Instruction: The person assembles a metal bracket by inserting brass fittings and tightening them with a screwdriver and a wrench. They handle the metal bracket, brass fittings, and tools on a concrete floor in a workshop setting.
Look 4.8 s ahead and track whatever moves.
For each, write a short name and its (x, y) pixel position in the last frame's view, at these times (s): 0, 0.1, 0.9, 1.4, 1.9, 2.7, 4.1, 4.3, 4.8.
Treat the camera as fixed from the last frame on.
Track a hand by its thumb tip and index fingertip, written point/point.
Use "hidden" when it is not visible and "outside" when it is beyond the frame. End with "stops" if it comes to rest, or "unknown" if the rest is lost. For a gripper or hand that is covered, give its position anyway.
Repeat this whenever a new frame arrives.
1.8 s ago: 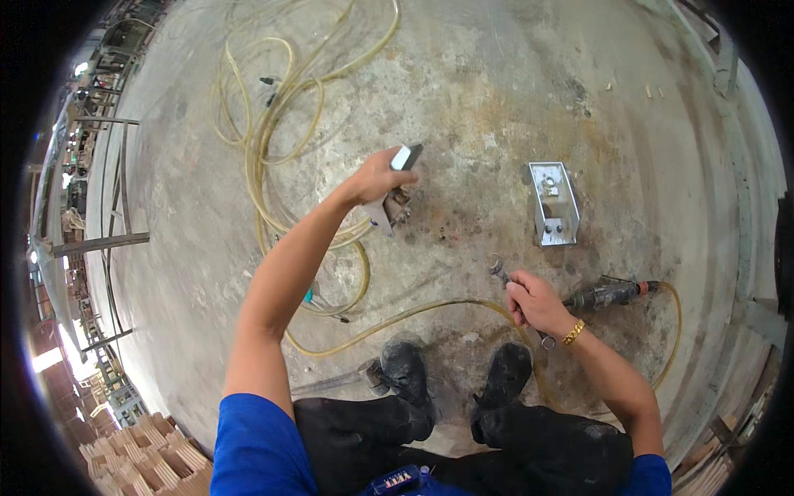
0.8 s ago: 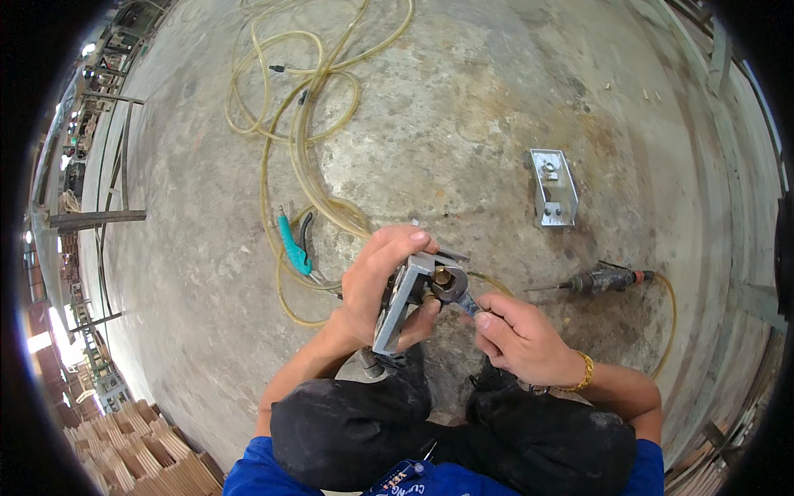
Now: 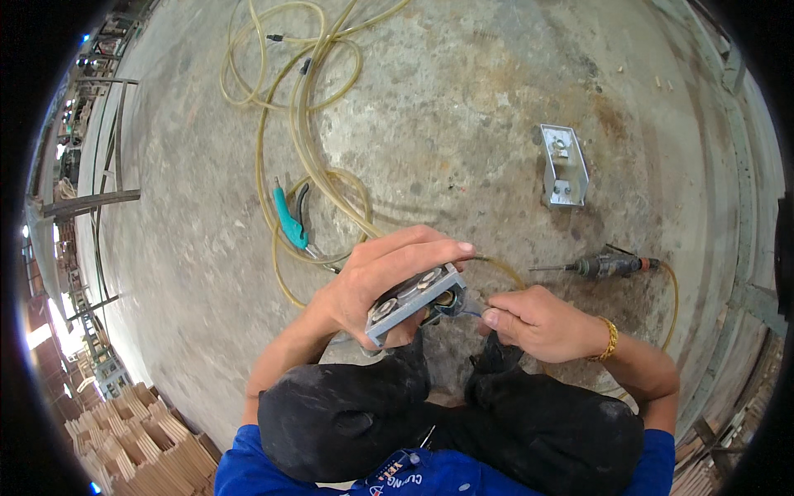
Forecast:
metal pedal bracket with valve block: (416, 304) (415, 310) (426, 263) (427, 182) (410, 204) (379, 206) (406, 194) (416, 195) (404, 198)
steel wrench: (479, 310) (476, 313) (468, 304) (456, 194) (453, 224) hidden (426, 208) (437, 208) (436, 223)
left hand: (413, 305)/(468, 244) (416, 316)/(467, 254) (431, 288)/(460, 234) (442, 157)/(442, 162) (414, 171)/(398, 176) (383, 172)/(369, 182) (410, 163)/(385, 128) (423, 169)/(400, 131) (400, 118)/(377, 86)
right hand: (486, 318)/(499, 330) (482, 326)/(499, 331) (470, 323)/(488, 328) (469, 202)/(476, 206) (464, 232)/(458, 222) (410, 231)/(411, 230) (460, 233)/(437, 211) (473, 238)/(450, 214) (476, 218)/(453, 195)

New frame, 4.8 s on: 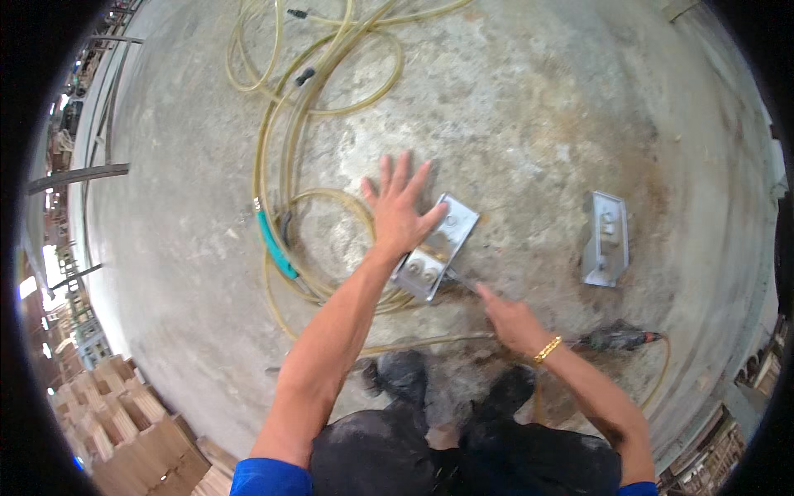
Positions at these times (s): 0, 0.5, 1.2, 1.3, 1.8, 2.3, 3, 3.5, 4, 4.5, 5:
metal pedal bracket with valve block: (435, 248) (443, 247) (471, 239) (470, 238) (459, 241) (481, 217) (493, 253) (495, 236) (483, 266) (483, 231) (489, 239)
steel wrench: (466, 283) (491, 265) (461, 233) (456, 232) (437, 234) (465, 262) (500, 298) (491, 272) (488, 362) (456, 379) (456, 379)
left hand: (445, 150)/(423, 106) (427, 215)/(400, 177) (458, 262)/(430, 241) (461, 263)/(431, 243) (460, 260)/(436, 239) (470, 261)/(465, 227) (463, 264)/(465, 239) (462, 269)/(455, 251) (461, 292)/(459, 252) (456, 287)/(441, 244) (455, 297)/(452, 253)
right hand: (509, 284)/(491, 257) (510, 297)/(504, 270) (493, 225)/(504, 230) (484, 219)/(500, 224) (431, 216)/(430, 216) (432, 274)/(431, 262) (513, 328)/(507, 302) (501, 320)/(500, 287) (496, 373)/(494, 355) (450, 269)/(464, 267) (460, 287)/(459, 273)

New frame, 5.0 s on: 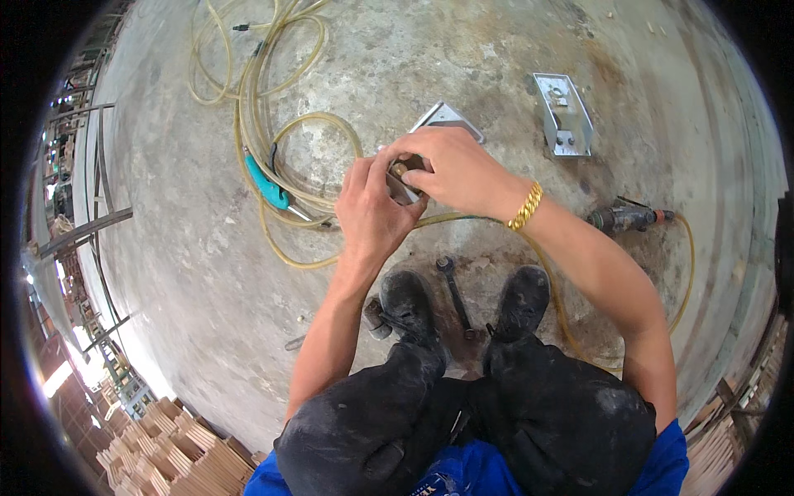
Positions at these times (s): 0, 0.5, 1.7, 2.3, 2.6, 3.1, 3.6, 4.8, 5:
metal pedal bracket with valve block: (428, 130) (432, 137) (428, 138) (421, 167) (430, 159) (431, 164) (431, 161) (424, 157) (425, 156)
brass fitting: (399, 169) hidden (398, 179) (432, 183) (432, 185) (431, 188) (429, 191) (531, 141) (531, 141)
left hand: (416, 196)/(393, 149) (413, 204)/(389, 156) (415, 204)/(390, 156) (423, 204)/(392, 160) (423, 207)/(397, 161) (421, 213)/(402, 164) (423, 208)/(401, 161) (416, 202)/(387, 157) (417, 198)/(389, 159)
right hand: (401, 168)/(399, 158) (413, 182)/(407, 168) (411, 172)/(414, 171) (442, 157)/(431, 141) (445, 189)/(443, 182) (449, 186)/(449, 184) (447, 191)/(440, 180) (418, 188)/(424, 186) (427, 187)/(428, 178)

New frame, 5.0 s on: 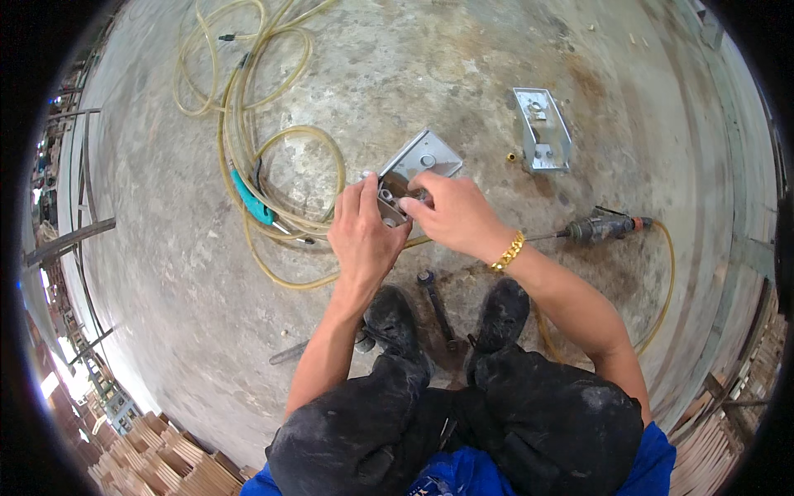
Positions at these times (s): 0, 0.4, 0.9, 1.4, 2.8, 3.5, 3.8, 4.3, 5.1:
metal pedal bracket with valve block: (409, 172) (412, 173) (408, 174) (411, 177) (414, 170) (412, 174) (379, 110) stops
brass fitting: hidden hidden (400, 207) hidden hidden (414, 198) (439, 188) (413, 214) hidden
black pneumatic screwdriver: (599, 227) (599, 227) (599, 227) (599, 227) (599, 227) (599, 227) (599, 227) (592, 227) (589, 247)
yellow air hose with orange coupler: (419, 241) (419, 241) (419, 241) (419, 241) (419, 241) (419, 241) (419, 241) (419, 241) (423, 279)
left hand: (401, 214)/(374, 175) (403, 215)/(375, 175) (398, 220)/(373, 179) (399, 221)/(377, 178) (400, 219)/(377, 177) (406, 212)/(378, 173) (377, 132)/(351, 105) (408, 190)/(420, 198) (299, 249)/(306, 238)
right hand: (411, 203)/(412, 193) (415, 205)/(415, 196) (404, 209)/(409, 204) (408, 213)/(409, 200) (410, 207)/(408, 202) (420, 195)/(413, 182) (445, 190)/(439, 185) (588, 208)/(590, 180) (598, 296)/(596, 295)

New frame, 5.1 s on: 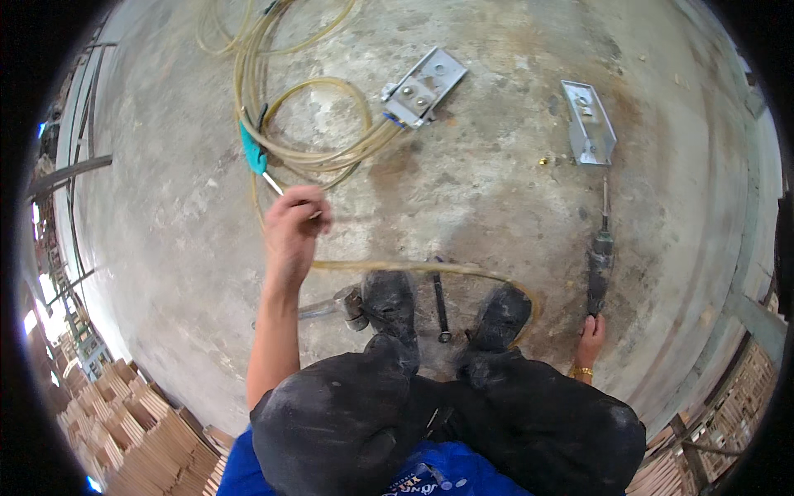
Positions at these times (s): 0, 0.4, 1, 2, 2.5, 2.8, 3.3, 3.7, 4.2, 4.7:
brass fitting: hidden hidden hidden hidden hidden hidden hidden (199, 300) (216, 289) (218, 296)
teal air blow gun: (253, 149) (253, 149) (238, 155) (451, 332) (373, 377) (364, 391) (305, 329) (278, 360) (244, 363) (222, 362)
yellow air hose with orange coupler: (434, 267) (413, 262) (427, 288) (473, 249) (400, 251) (373, 246) (219, 327) (221, 326) (236, 309) (241, 299)
left hand: (309, 213)/(318, 203) (341, 327)/(329, 298) (263, 168)/(248, 169) (358, 340)/(349, 325) (353, 395)/(336, 378) (354, 413)/(335, 400) (188, 282)/(185, 267) (188, 299)/(200, 290) (201, 292)/(207, 278) (205, 299)/(211, 289)
right hand: (590, 313)/(588, 312) (594, 338)/(594, 333) (543, 265)/(539, 253) (528, 332)/(511, 298) (463, 381)/(445, 360) (438, 392)/(426, 379) (369, 363)/(356, 332) (342, 372)/(339, 344) (312, 361)/(300, 320) (288, 354)/(297, 328)

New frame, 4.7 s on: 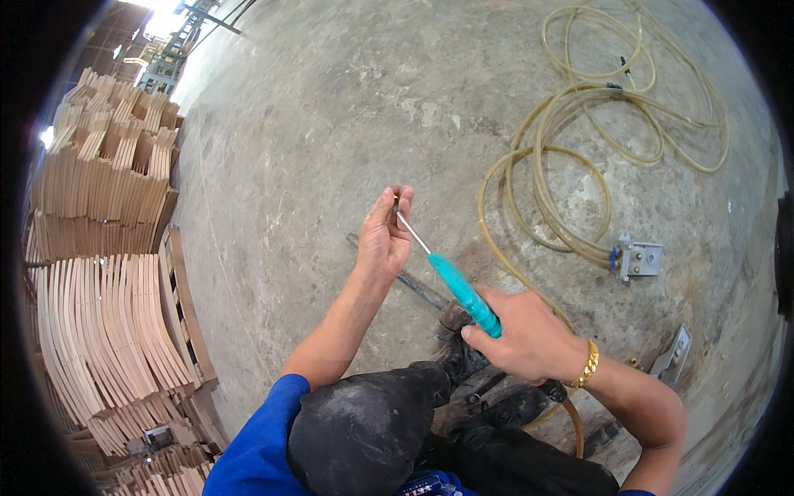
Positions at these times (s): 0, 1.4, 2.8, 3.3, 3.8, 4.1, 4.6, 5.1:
brass fitting: (396, 202) (402, 202) (404, 214) (409, 211) (412, 212) stops
teal air blow gun: (465, 295) (492, 285) (498, 277) (508, 271) (514, 271) (517, 271) (519, 269) (527, 266)
yellow air hose with orange coupler: (511, 269) (503, 254) (497, 243) (490, 224) (491, 222) (492, 223) (493, 219) (495, 216)
left hand: (384, 190)/(395, 189) (406, 208)/(397, 183) (417, 216)/(407, 194) (414, 214)/(403, 194) (420, 215)/(408, 195) (419, 214)/(407, 194) (421, 215)/(411, 195) (422, 213)/(414, 194)
right hand: (471, 330)/(484, 317) (493, 328)/(507, 319) (502, 316)/(528, 321) (508, 309)/(529, 320) (513, 309)/(529, 323) (517, 309)/(535, 323) (521, 307)/(536, 320) (529, 301)/(543, 320)

